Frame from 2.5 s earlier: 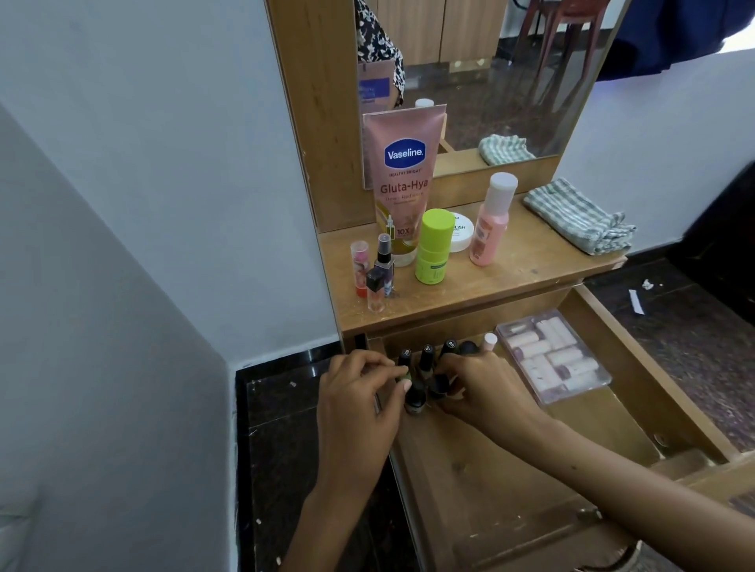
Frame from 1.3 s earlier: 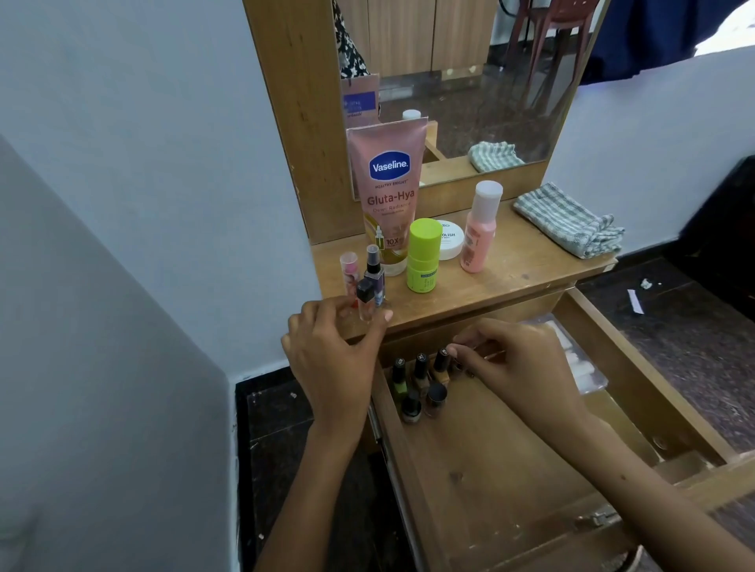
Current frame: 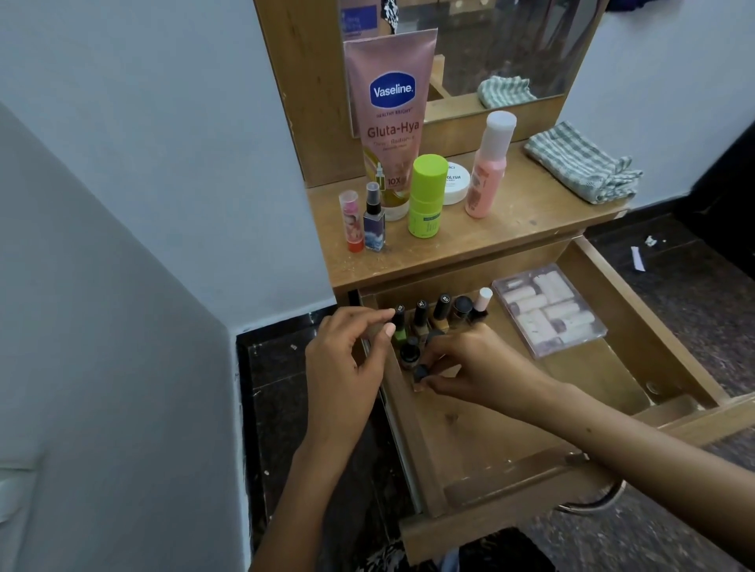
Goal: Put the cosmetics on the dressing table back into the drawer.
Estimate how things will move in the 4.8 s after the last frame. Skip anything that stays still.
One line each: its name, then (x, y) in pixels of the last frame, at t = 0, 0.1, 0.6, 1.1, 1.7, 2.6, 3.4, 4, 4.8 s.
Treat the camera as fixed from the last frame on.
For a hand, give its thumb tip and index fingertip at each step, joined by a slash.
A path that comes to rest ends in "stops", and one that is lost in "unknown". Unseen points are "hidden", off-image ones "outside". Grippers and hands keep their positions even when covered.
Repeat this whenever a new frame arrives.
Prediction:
pink lip balm tube: (352, 221) (352, 221) (352, 221) (352, 218) (441, 315) (443, 366) stops
small blue spray bottle: (374, 219) (374, 219) (374, 219) (374, 219) (374, 219) (374, 219) (374, 218) (473, 309) (464, 360)
left hand: (390, 325)/(394, 309) (390, 325)/(394, 309) (375, 297)/(369, 292) (375, 228)/(349, 212) (450, 332)/(439, 310) (399, 313)/(402, 299) (397, 229)/(361, 209) (483, 326)/(472, 303) (424, 321)/(426, 300)
right hand: (425, 382)/(421, 370) (426, 381)/(420, 370) (435, 352)/(433, 341) (426, 292)/(426, 293) (449, 321)/(446, 289) (442, 367)/(438, 349) (456, 300)/(457, 300) (483, 306)/(481, 293) (467, 359)/(466, 349)

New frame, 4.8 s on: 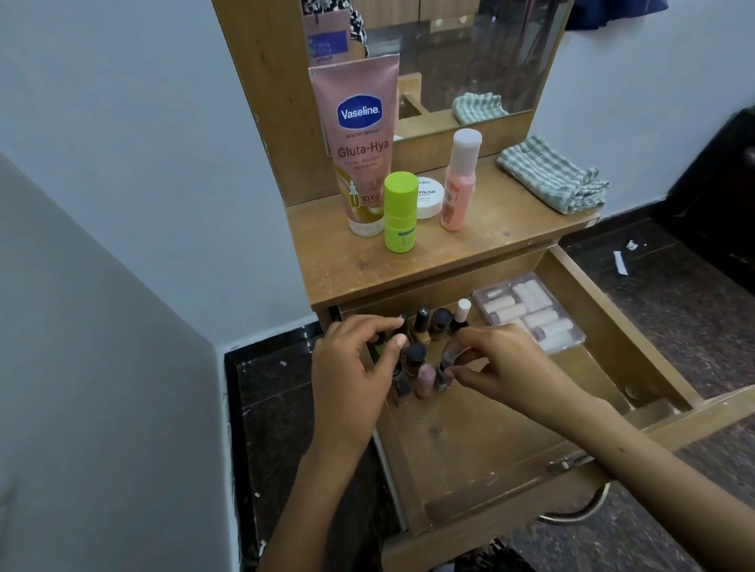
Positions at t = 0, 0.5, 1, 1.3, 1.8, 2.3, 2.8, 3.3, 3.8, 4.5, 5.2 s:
lime green roll-on bottle: (400, 212) (400, 212) (402, 202) (455, 237) (502, 335) (470, 343) stops
pink bottle with white cap: (459, 180) (459, 180) (459, 180) (459, 180) (459, 180) (459, 180) (459, 180) (462, 177) (504, 212) (512, 330) (496, 347)
left hand: (401, 336)/(402, 315) (398, 292)/(391, 272) (427, 231)/(400, 180) (472, 242)/(454, 217) (421, 290)/(420, 266) (417, 299)/(418, 280) (427, 271)/(421, 255) (472, 207)/(431, 168) (524, 241)/(508, 209) (482, 360)/(485, 325) (473, 371)/(477, 339)
right hand: (447, 372)/(446, 362) (467, 364)/(448, 339) (475, 301)/(469, 298) (462, 290)/(475, 238) (497, 352)/(507, 325) (465, 362)/(476, 330) (501, 343)/(497, 310) (497, 283)/(497, 276) (512, 275)/(523, 241) (515, 351)/(520, 320) (501, 361)/(479, 319)

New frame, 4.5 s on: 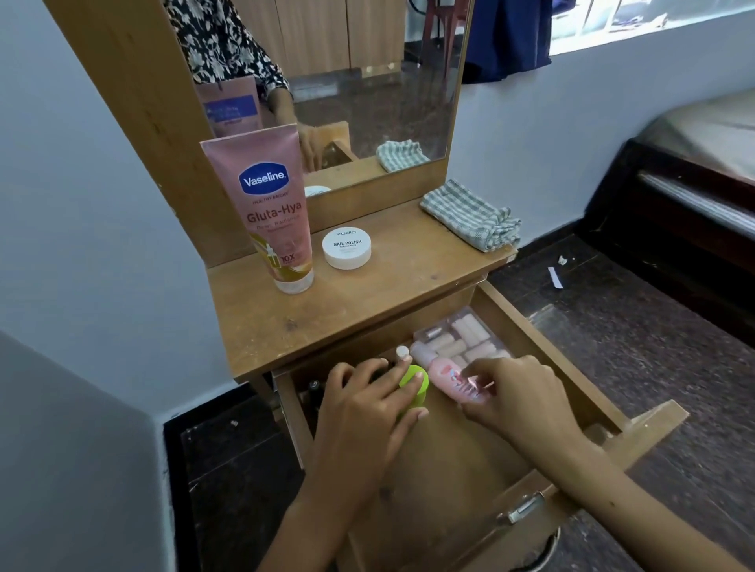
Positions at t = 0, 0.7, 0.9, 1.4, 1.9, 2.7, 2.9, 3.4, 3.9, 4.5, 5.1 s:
pink bottle with white cap: (448, 375) (437, 393) (437, 394) (431, 396) stops
round white nail polish remover jar: (347, 248) (347, 248) (347, 248) (347, 248) (345, 247) (371, 302) (394, 342) (438, 453) (430, 443) (422, 446) (410, 448)
left hand: (421, 413)/(420, 376) (415, 424)/(415, 389) (417, 424)/(417, 385) (408, 379)/(402, 347) (390, 270)/(369, 235) (369, 337)/(376, 310) (390, 360)/(394, 337) (363, 441)/(369, 413) (377, 427)/(379, 391) (379, 422)/(378, 390) (320, 338)/(319, 316)
right hand: (455, 395)/(457, 361) (444, 405)/(419, 364) (445, 407)/(421, 368) (448, 350)/(441, 321) (433, 318)/(428, 312) (421, 342)/(407, 305) (416, 356)/(396, 326) (476, 458)/(441, 443) (461, 446)/(442, 439) (444, 452)/(421, 443) (364, 302)/(365, 282)

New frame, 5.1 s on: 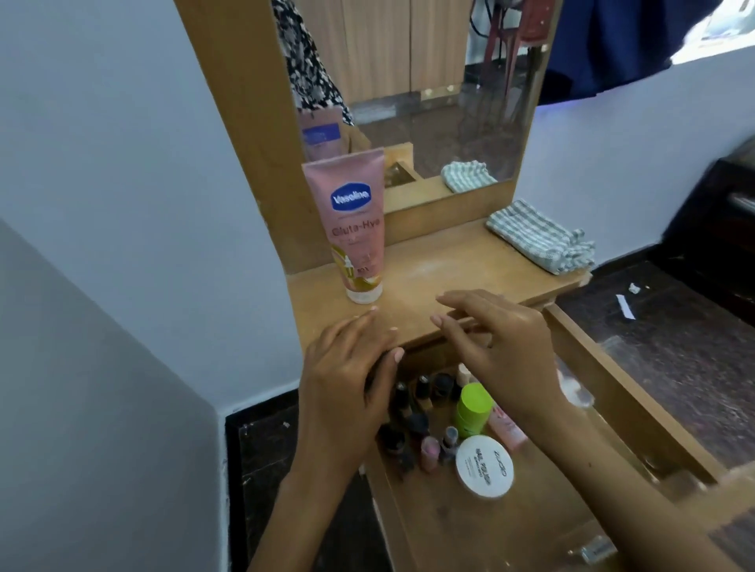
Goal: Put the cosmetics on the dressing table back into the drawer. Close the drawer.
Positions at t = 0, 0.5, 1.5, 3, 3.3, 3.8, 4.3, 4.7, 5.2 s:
pink Vaseline lotion tube: (353, 226) (355, 228) (539, 452) (509, 524) (511, 522) (512, 560) stops
wooden drawer with metal handle: (519, 467) (519, 467) (519, 467) (519, 467) (519, 467) (519, 467) (508, 455) (488, 418) (452, 358)
left hand: (394, 347)/(392, 327) (372, 255)/(331, 234) (413, 464)/(385, 406) (455, 521)/(481, 494) (460, 511)/(480, 479) outside/(442, 547) outside outside/(405, 558) (363, 468)/(381, 418)
right hand: (437, 316)/(438, 297) (420, 311)/(424, 293) (591, 479)/(544, 413) (517, 478)/(482, 463) (520, 449)/(493, 430) (624, 496)/(607, 467) outside outside/(544, 531) (468, 461)/(474, 411)

